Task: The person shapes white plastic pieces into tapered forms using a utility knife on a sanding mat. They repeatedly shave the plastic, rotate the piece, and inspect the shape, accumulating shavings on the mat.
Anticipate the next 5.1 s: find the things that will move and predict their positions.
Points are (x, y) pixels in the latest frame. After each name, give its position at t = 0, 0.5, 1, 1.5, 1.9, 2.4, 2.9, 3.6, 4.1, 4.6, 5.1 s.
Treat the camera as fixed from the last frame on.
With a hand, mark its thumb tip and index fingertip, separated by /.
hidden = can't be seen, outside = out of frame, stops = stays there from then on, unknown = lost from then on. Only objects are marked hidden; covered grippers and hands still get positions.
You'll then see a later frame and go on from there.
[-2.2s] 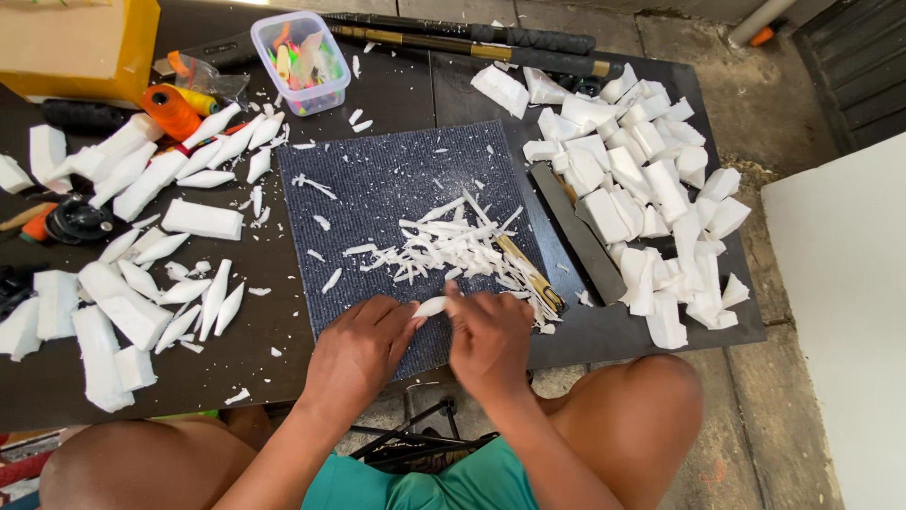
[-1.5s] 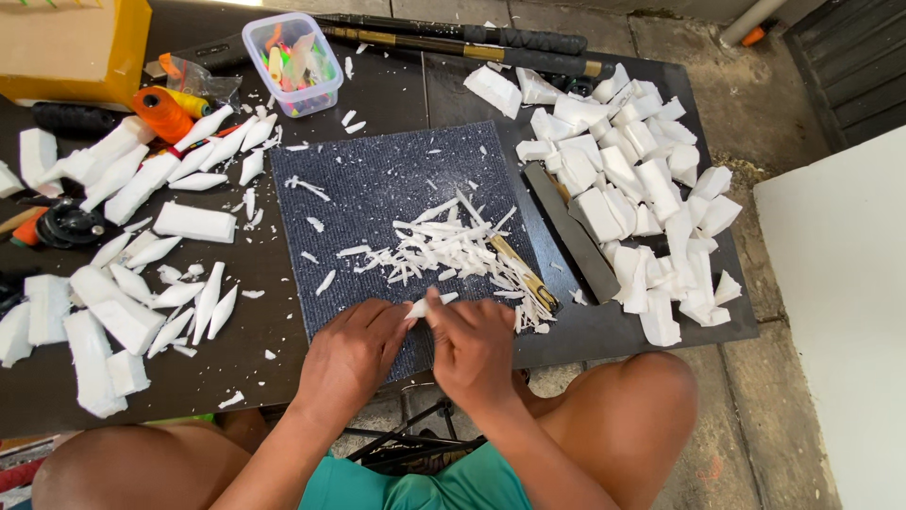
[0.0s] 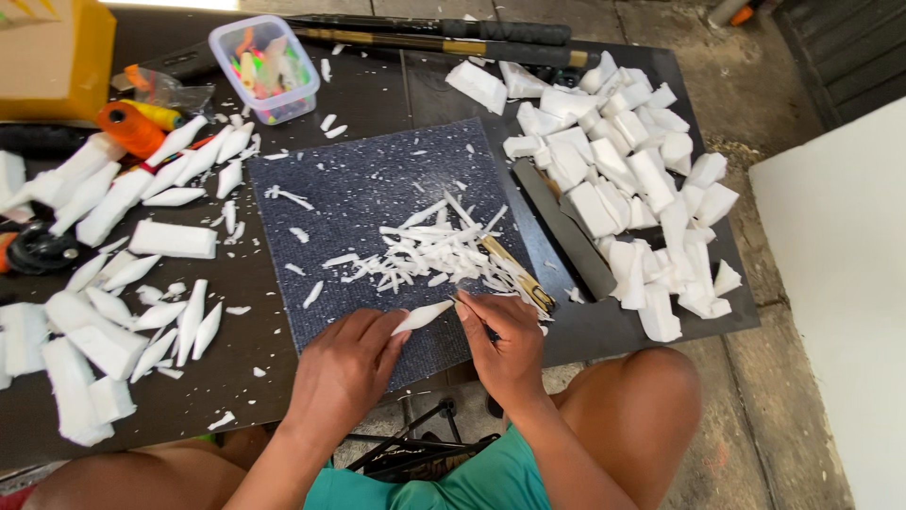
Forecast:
tapered white foam piece: (422, 316) (418, 318) (416, 317) (415, 316) (413, 313) (418, 312) (415, 314) (421, 319) (414, 325) (406, 332) (398, 321)
small brown sandpaper piece: (456, 297) (427, 317) (424, 316) (421, 315) (418, 314) (447, 293) (437, 300) (515, 281) (517, 303) (468, 331) (426, 317)
left hand: (403, 337)/(403, 315) (403, 335)/(402, 319) (404, 334)/(399, 321) (400, 332)/(401, 318) (398, 329)/(398, 318) (401, 331)/(398, 317) (403, 330)/(395, 324) (427, 340)/(416, 297) (414, 338)/(410, 312) (385, 342)/(396, 321) (387, 342)/(384, 313)
right hand: (462, 314)/(461, 296) (424, 336)/(422, 321) (435, 322)/(429, 311) (435, 325)/(426, 307) (419, 333)/(415, 329) (452, 313)/(444, 293) (444, 320)/(430, 307) (529, 296)/(511, 286) (527, 314)/(513, 303) (485, 343)/(462, 340) (432, 334)/(430, 315)

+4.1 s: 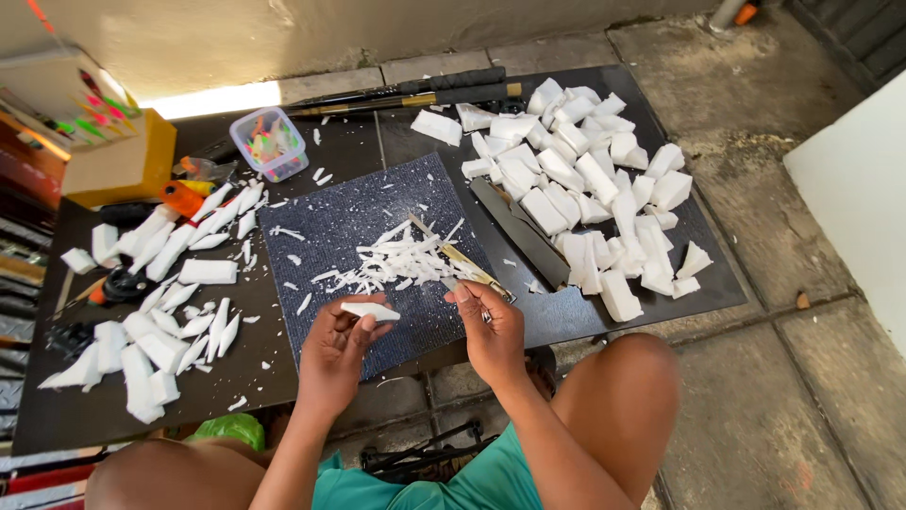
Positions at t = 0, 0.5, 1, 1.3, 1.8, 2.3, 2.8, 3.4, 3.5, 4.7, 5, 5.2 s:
small brown sandpaper piece: (452, 285) (416, 313) (390, 309) (382, 312) (381, 311) (371, 311) (372, 311) (388, 300) (382, 310) hidden hidden hidden
left hand: (368, 320)/(366, 301) (350, 327)/(361, 311) (361, 333)/(357, 309) (359, 329)/(358, 319) (362, 329)/(361, 322) (361, 330)/(362, 321) (362, 329)/(363, 321) stops
right hand: (460, 293)/(450, 286) (427, 320)/(416, 323) (395, 322)/(392, 307) (384, 329)/(378, 316) (382, 322)/(376, 321) (374, 319)/(368, 320) (377, 321)/(368, 320) (393, 307)/(386, 310) (385, 319)/(378, 324) (389, 321)/(383, 310) (382, 322)/(372, 316) (409, 308)/(393, 308)

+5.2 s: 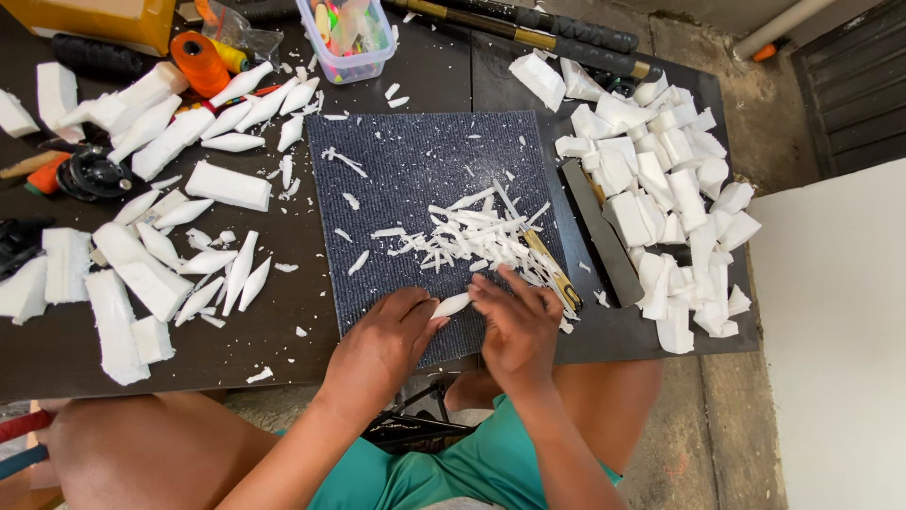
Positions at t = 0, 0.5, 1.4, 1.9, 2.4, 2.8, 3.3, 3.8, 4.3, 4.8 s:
right hand: (485, 302)/(469, 298) (459, 317)/(442, 310) (461, 315)/(444, 310) (483, 312)/(467, 300) (483, 313)/(465, 301) (471, 314)/(465, 290) (476, 311)/(472, 289) (497, 299)/(491, 280) (471, 308)/(457, 294) (486, 303)/(464, 296)

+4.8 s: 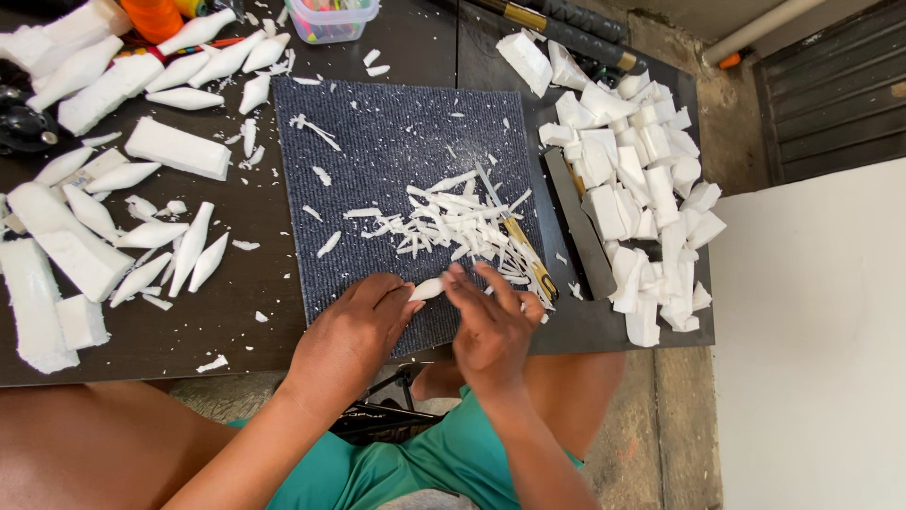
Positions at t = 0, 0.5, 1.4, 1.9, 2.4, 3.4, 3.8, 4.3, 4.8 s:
right hand: (465, 294)/(442, 286) (449, 302)/(421, 291) (460, 290)/(450, 277) (450, 298)/(428, 294) (459, 290)/(442, 279) (465, 292)/(443, 279) (463, 289)/(443, 278) (450, 300)/(428, 290) (452, 294)/(435, 282)

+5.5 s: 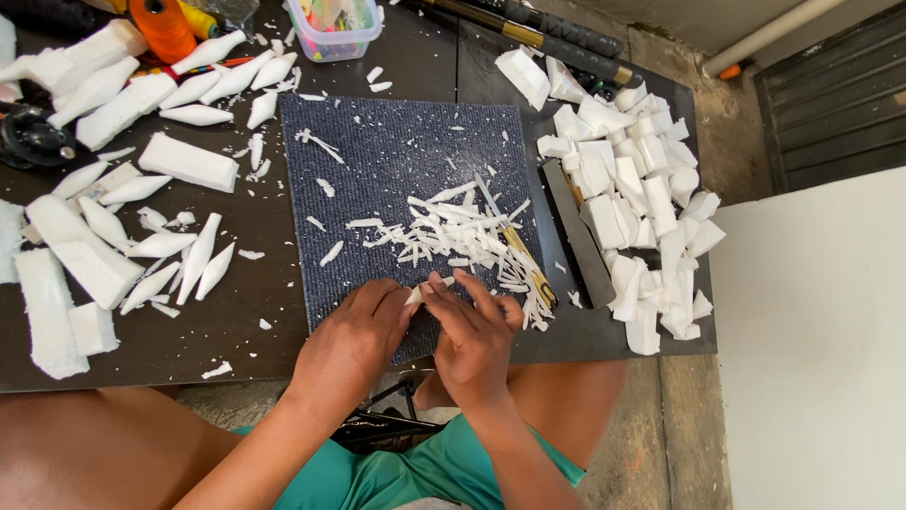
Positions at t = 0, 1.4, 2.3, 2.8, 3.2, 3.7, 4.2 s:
tapered white foam piece: (416, 295) (419, 294) (418, 295) (402, 268) (459, 293) (508, 305) (412, 272)
left hand: (408, 310)/(406, 296) (409, 309)/(407, 295) (410, 308)/(406, 296) (384, 298)/(398, 269) (442, 328)/(461, 287) (472, 324)/(487, 293) (401, 251)/(416, 195)
right hand: (449, 309)/(421, 295) (454, 309)/(426, 300) (456, 306)/(427, 297) (491, 300)/(478, 285) (486, 298)/(473, 283) (483, 308)/(478, 274) (499, 280)/(489, 267)

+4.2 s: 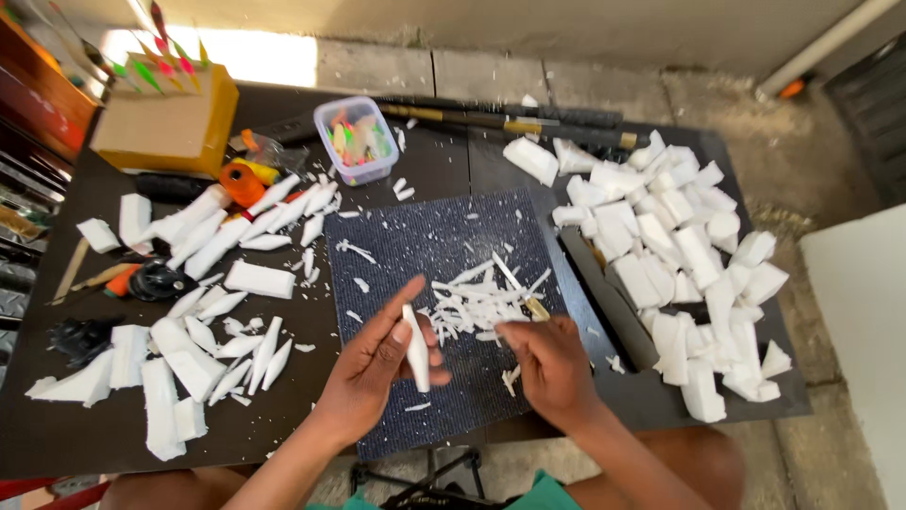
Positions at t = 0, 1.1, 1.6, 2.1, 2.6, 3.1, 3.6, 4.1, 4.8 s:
tapered white foam piece: (416, 348) (452, 353) (449, 353) (451, 345) (442, 360) (439, 354) (443, 359) (441, 355) (445, 349)
small brown sandpaper piece: hidden (494, 329) (470, 342) (483, 347) (469, 347) (462, 351) (466, 342) (461, 337) (466, 334)
left hand: (401, 333)/(417, 280) (455, 367)/(458, 336) (448, 368)/(450, 333) (456, 361)/(449, 334) (442, 373)/(433, 346) (443, 372)/(436, 350) (436, 372)/(435, 358) (434, 371)/(435, 346) (435, 364)/(432, 352)
right hand: (512, 341)/(501, 330) (507, 343)/(512, 325) (485, 352)/(477, 346) (497, 353)/(490, 350) (476, 361)/(473, 347) (466, 366)/(460, 349) (474, 349)/(461, 349) (465, 346)/(459, 353) (471, 342)/(464, 348)

